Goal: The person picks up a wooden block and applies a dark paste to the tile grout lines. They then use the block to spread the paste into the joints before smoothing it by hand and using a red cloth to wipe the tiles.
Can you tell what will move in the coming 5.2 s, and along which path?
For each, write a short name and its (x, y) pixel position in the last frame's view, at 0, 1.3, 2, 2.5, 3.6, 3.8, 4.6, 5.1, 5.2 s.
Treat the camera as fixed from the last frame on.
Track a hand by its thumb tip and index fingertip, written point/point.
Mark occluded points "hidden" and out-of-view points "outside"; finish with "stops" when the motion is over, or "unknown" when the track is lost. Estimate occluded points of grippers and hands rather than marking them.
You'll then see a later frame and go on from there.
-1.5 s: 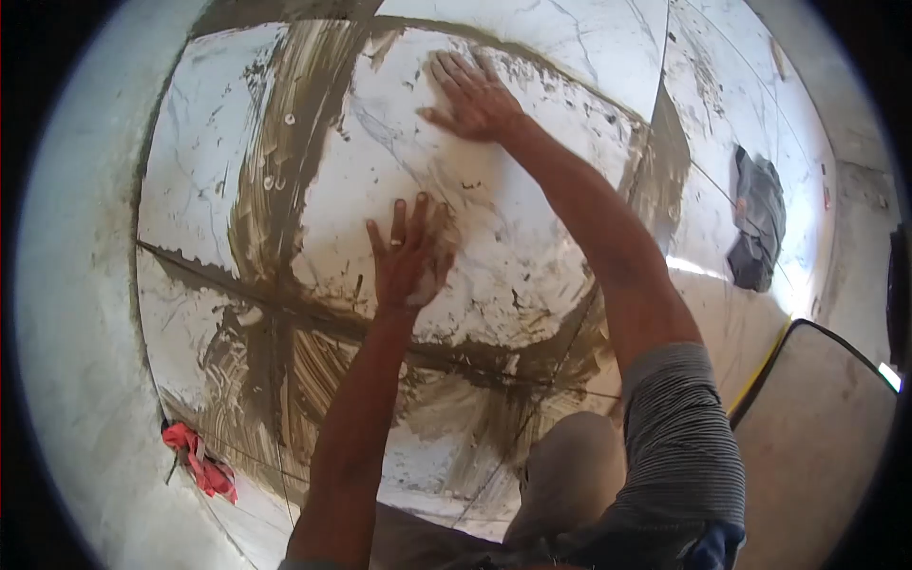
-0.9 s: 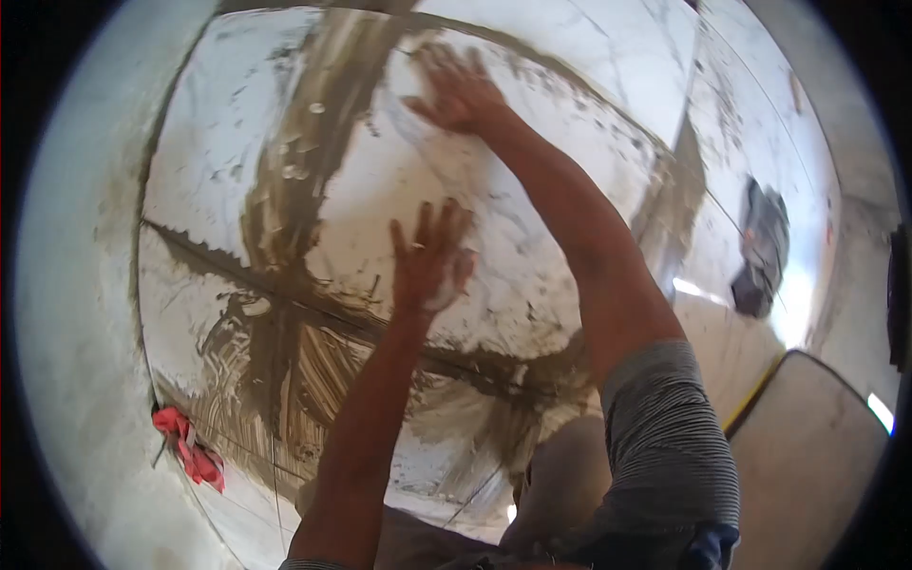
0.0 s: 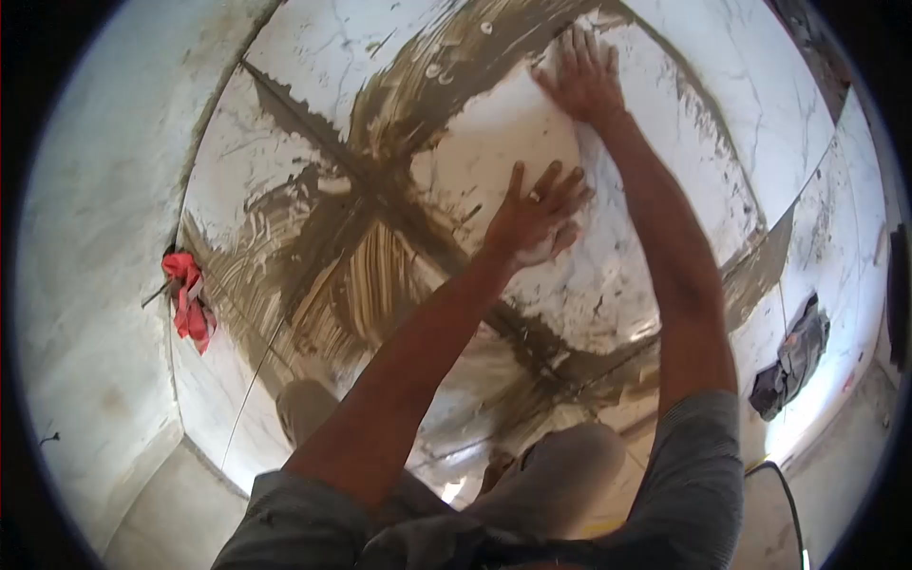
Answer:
left hand: (574, 224)/(591, 182) (579, 226)/(599, 190) (587, 217)/(604, 179) (586, 223)/(607, 186) (583, 225)/(597, 185) (577, 229)/(596, 190) (581, 229)/(593, 190) (594, 228)/(599, 182) (613, 229)/(607, 174)

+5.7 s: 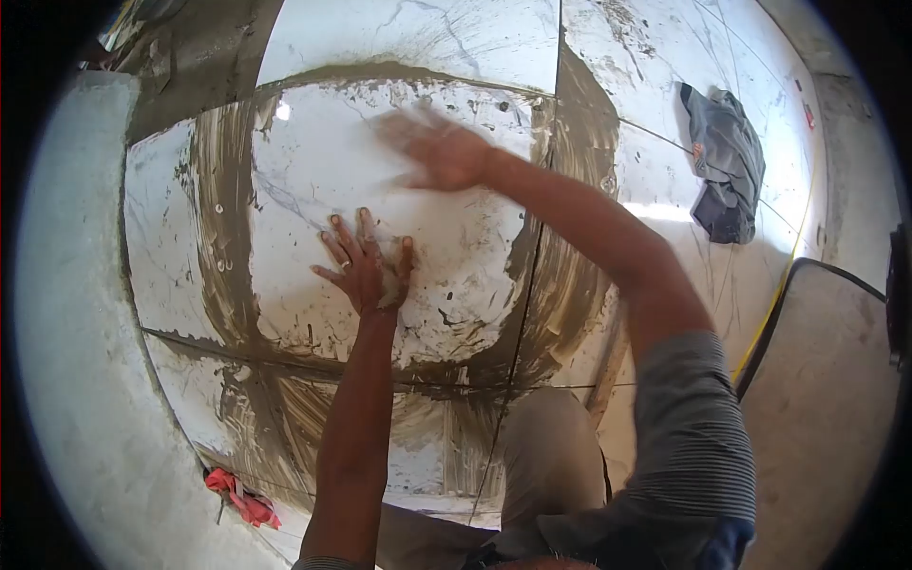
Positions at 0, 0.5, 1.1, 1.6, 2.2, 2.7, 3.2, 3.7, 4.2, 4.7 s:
right hand: (394, 179)/(380, 122) (386, 170)/(363, 115) (366, 189)/(350, 128) (376, 220)/(363, 163) (385, 215)/(377, 162) (379, 264)/(378, 221) unknown

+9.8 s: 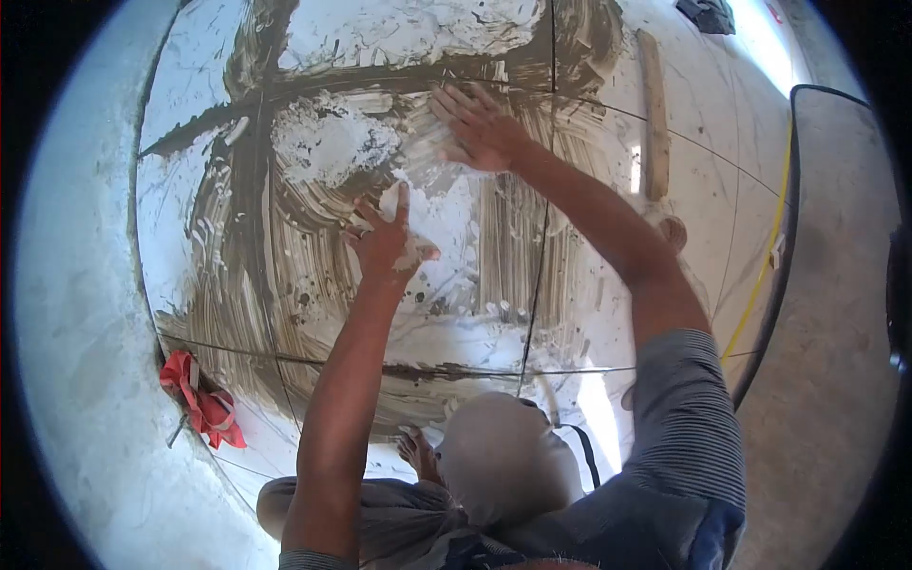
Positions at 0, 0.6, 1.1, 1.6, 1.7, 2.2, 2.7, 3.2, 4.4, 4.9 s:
left hand: (435, 248)/(400, 177) (430, 251)/(399, 176) (432, 248)/(400, 176) (433, 248)/(402, 177) (430, 246)/(402, 175) (432, 248)/(400, 178) (429, 244)/(394, 177) (434, 246)/(401, 176) (352, 310)/(326, 271) (341, 333)/(321, 308)
right hand: (431, 145)/(427, 86) (418, 139)/(406, 76) (428, 147)/(416, 94) (422, 139)/(414, 84) (421, 142)/(409, 88) (404, 146)/(394, 95) (381, 155)/(373, 104) (395, 157)/(392, 101) (487, 324)/(483, 298) (470, 296)/(459, 275)

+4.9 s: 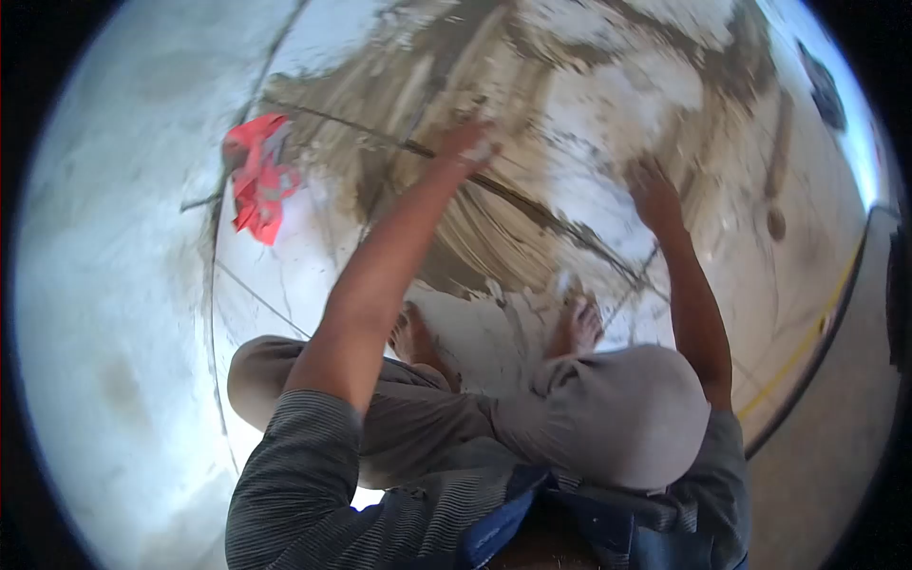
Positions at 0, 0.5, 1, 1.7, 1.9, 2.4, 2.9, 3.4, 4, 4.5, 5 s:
left hand: (500, 146)/(493, 118) (323, 117)/(325, 116) (318, 170)/(304, 140) (326, 94)/(313, 71) (354, 78)/(343, 43) (350, 73)/(345, 31) (352, 80)/(344, 33) (356, 76)/(346, 30) stops
right hand: (630, 180)/(630, 158) (622, 176)/(625, 150) (618, 171)/(621, 142) (404, 35)/(414, 5) (373, 17)/outside outside outside (484, 38)/(495, 21) (571, 139)/(597, 130) (543, 143)/(564, 126) (536, 33)/(559, 16)

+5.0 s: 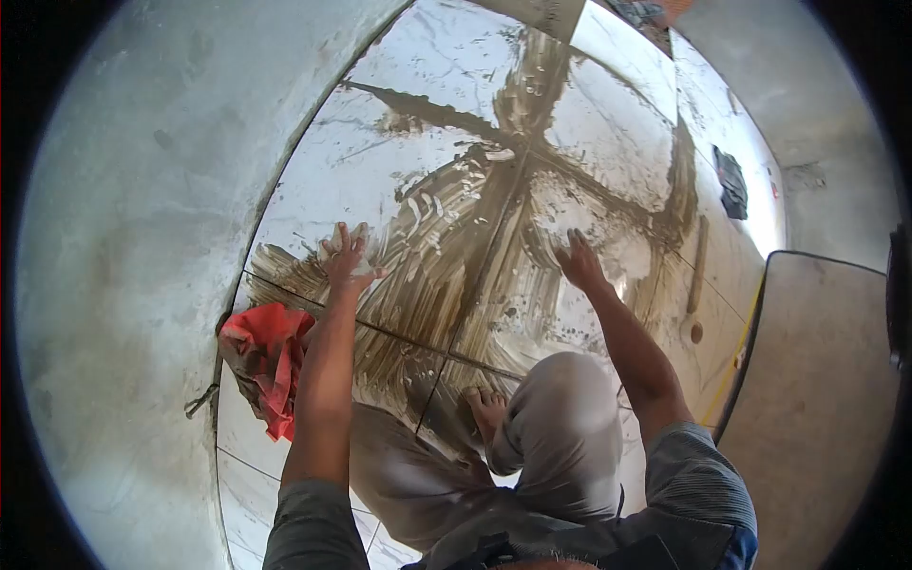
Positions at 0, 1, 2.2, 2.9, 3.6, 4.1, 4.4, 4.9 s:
left hand: (386, 271)/(364, 220) (382, 259)/(365, 215) (437, 54)/(434, 38) (438, 56)/(436, 39) unknown
right hand: (555, 248)/(569, 225) (455, 62)/(477, 52) (461, 54)/(483, 45) (461, 55)/(483, 45) unknown

